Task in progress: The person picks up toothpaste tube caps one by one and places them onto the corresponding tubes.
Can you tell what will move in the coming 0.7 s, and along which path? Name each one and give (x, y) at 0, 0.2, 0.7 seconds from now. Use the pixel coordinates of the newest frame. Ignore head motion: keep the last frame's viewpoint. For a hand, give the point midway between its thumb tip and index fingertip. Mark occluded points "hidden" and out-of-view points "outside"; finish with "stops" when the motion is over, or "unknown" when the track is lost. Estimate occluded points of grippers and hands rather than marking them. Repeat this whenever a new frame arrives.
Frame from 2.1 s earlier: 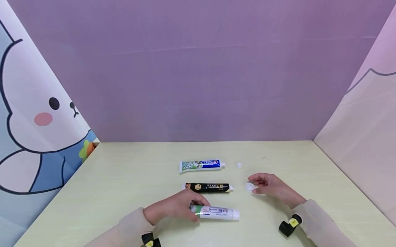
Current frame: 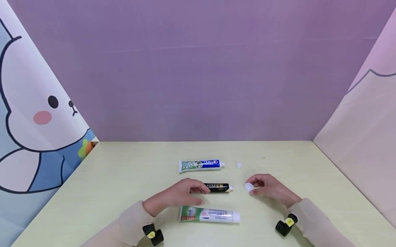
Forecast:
left hand: (206, 198) (206, 194) (205, 185)

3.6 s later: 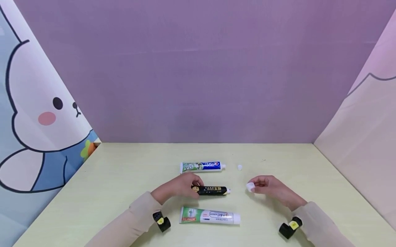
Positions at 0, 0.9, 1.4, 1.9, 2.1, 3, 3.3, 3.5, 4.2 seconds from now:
large white toothpaste cap: (251, 187) (246, 184) (242, 185) (238, 185) stops
right hand: (249, 188) (244, 186) (240, 186) (234, 186) stops

